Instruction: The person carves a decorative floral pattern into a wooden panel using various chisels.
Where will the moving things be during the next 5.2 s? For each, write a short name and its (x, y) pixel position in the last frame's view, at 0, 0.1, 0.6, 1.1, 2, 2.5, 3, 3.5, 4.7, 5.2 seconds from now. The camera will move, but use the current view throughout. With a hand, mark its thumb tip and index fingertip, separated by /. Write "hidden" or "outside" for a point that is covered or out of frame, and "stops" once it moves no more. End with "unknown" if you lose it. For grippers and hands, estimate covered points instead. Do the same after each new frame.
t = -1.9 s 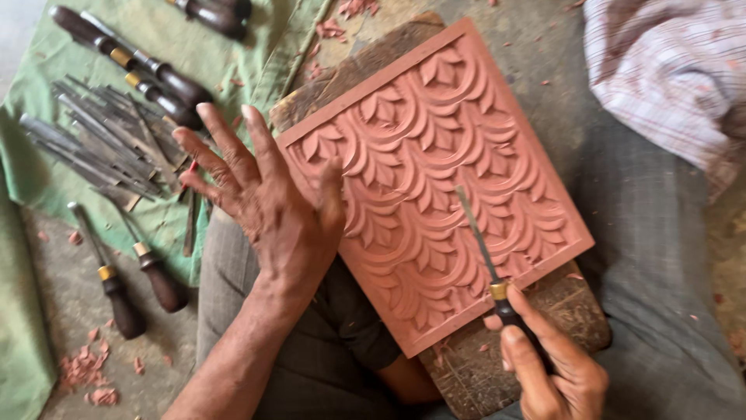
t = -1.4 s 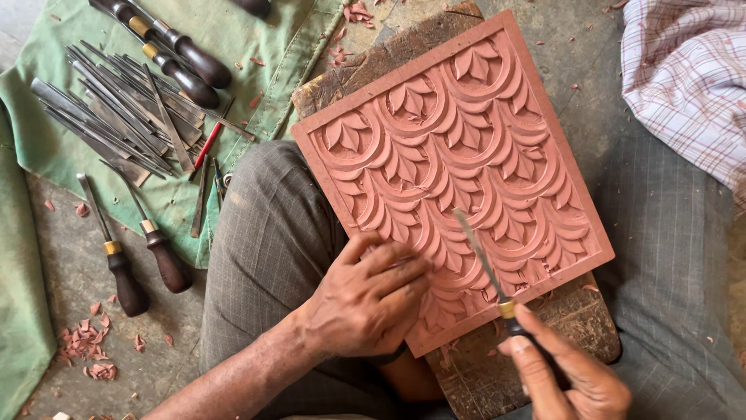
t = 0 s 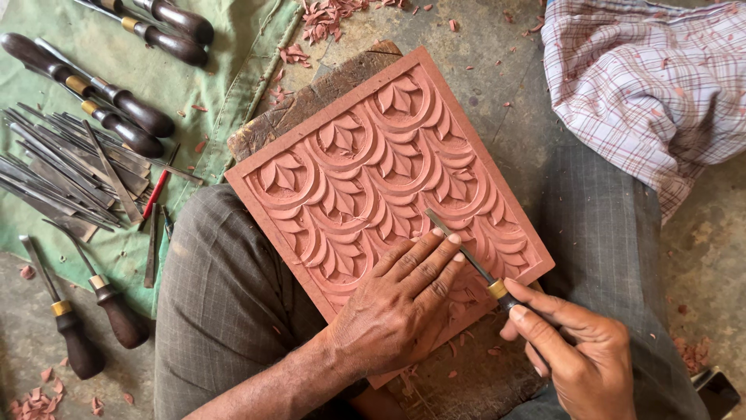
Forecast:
chisel with dark handle and brass ferrule: (498, 289) (499, 290) (497, 288) (490, 282) (494, 291) (479, 298) (477, 290) (476, 291) (516, 244) (514, 198)
left hand: (454, 308)/(456, 255) (454, 307)/(458, 254) (443, 303)/(455, 253) (448, 304)/(455, 250) (445, 304)/(455, 251) (443, 302)/(453, 252) (445, 304)/(452, 251) (446, 304)/(452, 252) (451, 304)/(453, 231) (451, 298)/(457, 242)
right hand: (524, 316)/(515, 286) (523, 316)/(514, 286) (518, 313)/(512, 283) (510, 307)/(507, 277) (515, 319)/(512, 287) (483, 322)/(487, 295) (482, 313)/(486, 285) (481, 316)/(483, 288) (539, 281)/(520, 252) (557, 235)/(517, 209)

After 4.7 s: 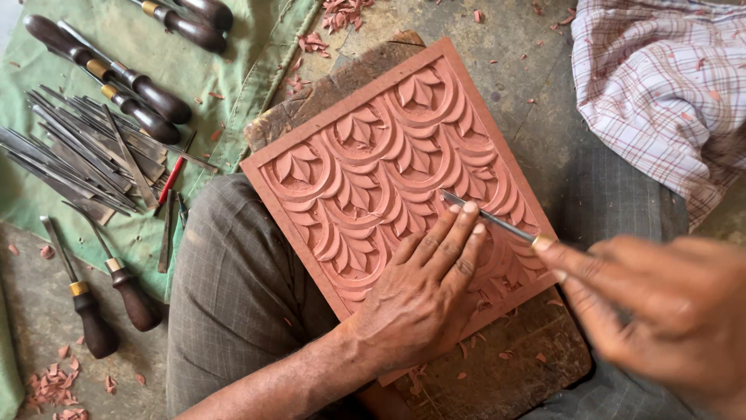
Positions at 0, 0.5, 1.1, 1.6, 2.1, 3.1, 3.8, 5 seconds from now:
chisel with dark handle and brass ferrule: (542, 244) (543, 196) (532, 189) (509, 304) (510, 291) (519, 295) (516, 294) (509, 284)
left hand: (471, 302)/(477, 228) (472, 296)/(481, 239) (464, 295)/(474, 232) (460, 303)/(469, 250) (460, 296)/(472, 243) (456, 295)/(473, 251) (455, 289)/(470, 247) (452, 283)/(468, 237)
right hand: (565, 283)/(546, 253) (587, 236)/(545, 207) (568, 204)/(531, 187) (526, 336)/(526, 304) (535, 323)/(530, 292) (542, 327)/(540, 296) (539, 326)/(538, 295) (528, 311)/(527, 280)

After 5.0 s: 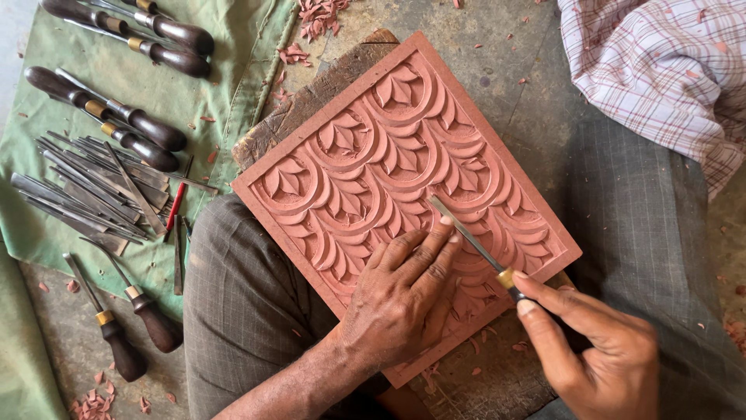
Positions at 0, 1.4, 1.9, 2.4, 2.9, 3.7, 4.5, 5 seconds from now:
chisel with dark handle and brass ferrule: (507, 279) (520, 283) (509, 272) (520, 287) (502, 296) (497, 295) (489, 291) (487, 289)
left hand: (447, 284)/(456, 236) (457, 298)/(459, 240) (457, 285)/(455, 231) (455, 286)/(458, 238) (455, 286)/(461, 244) (449, 281)/(459, 241) stops
right hand: (529, 306)/(525, 274) (549, 314)/(544, 283) (533, 301)/(528, 270) (535, 323)/(538, 290) (508, 320)/(517, 296) (504, 318)/(508, 290) (498, 315)/(501, 289) (496, 314)/(501, 287)

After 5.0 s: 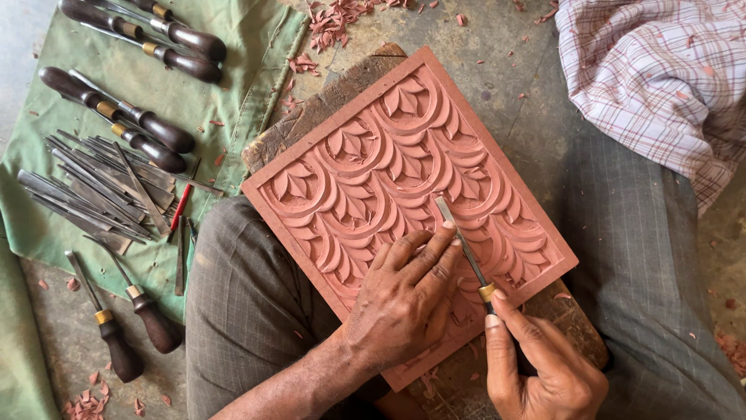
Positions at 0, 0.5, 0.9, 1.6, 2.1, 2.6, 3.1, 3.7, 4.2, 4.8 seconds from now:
chisel with dark handle and brass ferrule: (487, 293) (488, 291) (484, 287) (526, 287) (508, 292) (502, 281) (524, 282) (525, 273) (541, 242) (594, 182)
left hand: (450, 285)/(457, 242) (448, 284)/(456, 240) (449, 282)/(455, 239) (457, 267)/(435, 203) (456, 294)/(459, 250) (452, 285)/(456, 244) (450, 265)/(408, 199) (461, 294)/(459, 230) (463, 292)/(458, 226) (461, 282)/(442, 210)
right hand: (496, 317)/(501, 290) (494, 315)/(499, 287) (491, 309)/(495, 283) (539, 319)/(544, 290) (533, 321)/(530, 293) (525, 307)/(523, 282) (542, 315)/(543, 284) (546, 301)/(536, 275) (567, 258)/(558, 239) (630, 219)/(614, 179)

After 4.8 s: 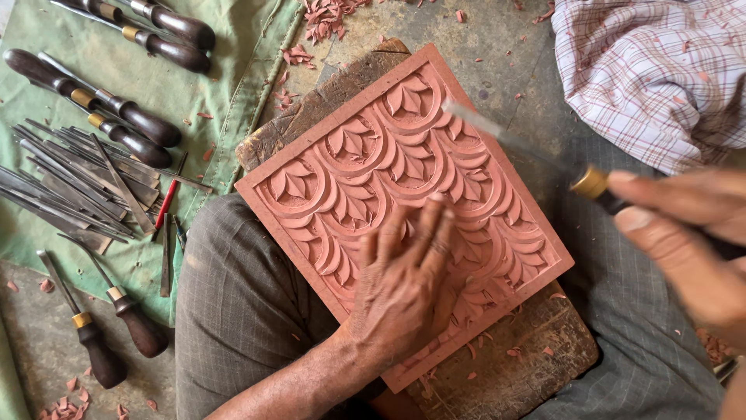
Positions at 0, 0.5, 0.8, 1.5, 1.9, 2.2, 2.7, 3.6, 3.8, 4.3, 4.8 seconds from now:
chisel with dark handle and brass ferrule: (590, 183) (570, 286) (518, 305) (493, 301) (479, 300) (473, 300) (460, 294) (477, 294) (474, 302) (453, 306) (451, 301)
left hand: (458, 278)/(442, 207) (466, 297)/(474, 261) (473, 303)/(475, 282) (459, 299)/(466, 255) (457, 293)/(464, 252) (449, 292)/(460, 253) (443, 285)/(452, 245) (429, 274)/(444, 232) (423, 265)/(444, 204) (428, 275)/(446, 231) (428, 276)/(443, 227)
right hand: (623, 219)/(610, 181) (597, 319)/(595, 298) (533, 354)/(538, 315) (505, 333)/(508, 307) (483, 333)/(490, 303) (477, 332)/(484, 301) (462, 326)/(472, 295) (471, 341)/(485, 297) (474, 345)/(485, 305) (449, 337)/(461, 300) (446, 332)/(455, 300)

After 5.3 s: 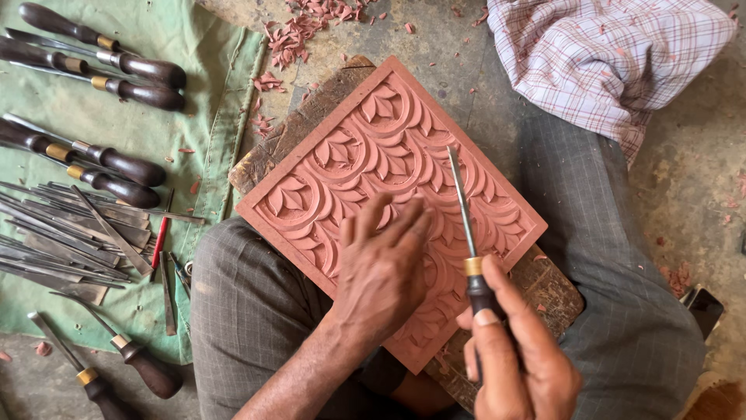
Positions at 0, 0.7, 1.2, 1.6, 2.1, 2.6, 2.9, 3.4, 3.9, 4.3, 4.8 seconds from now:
chisel with dark handle and brass ferrule: (474, 267) (506, 273) (548, 256) (570, 213) (540, 218) (539, 212) (541, 211) (532, 206) (536, 206) (539, 207) (577, 174)
left hand: (417, 243)/(426, 201) (451, 284)/(453, 266) (458, 279)/(449, 224) (514, 231)/(493, 174) (502, 241)/(507, 196) (505, 239)/(502, 189) (503, 238)/(503, 188) (499, 235)/(499, 184) (496, 236)/(498, 185) (498, 236)/(500, 187) (489, 215)/(471, 163)
right hand: (481, 325)/(492, 274) (513, 303)/(520, 272) (552, 286)/(563, 257) (589, 235)/(592, 215) (559, 239)/(557, 215) (560, 234)/(554, 212) (563, 234)/(557, 212) (550, 226)/(546, 205) (555, 227)/(550, 205) (558, 225)/(552, 206) (599, 192)/(600, 175)

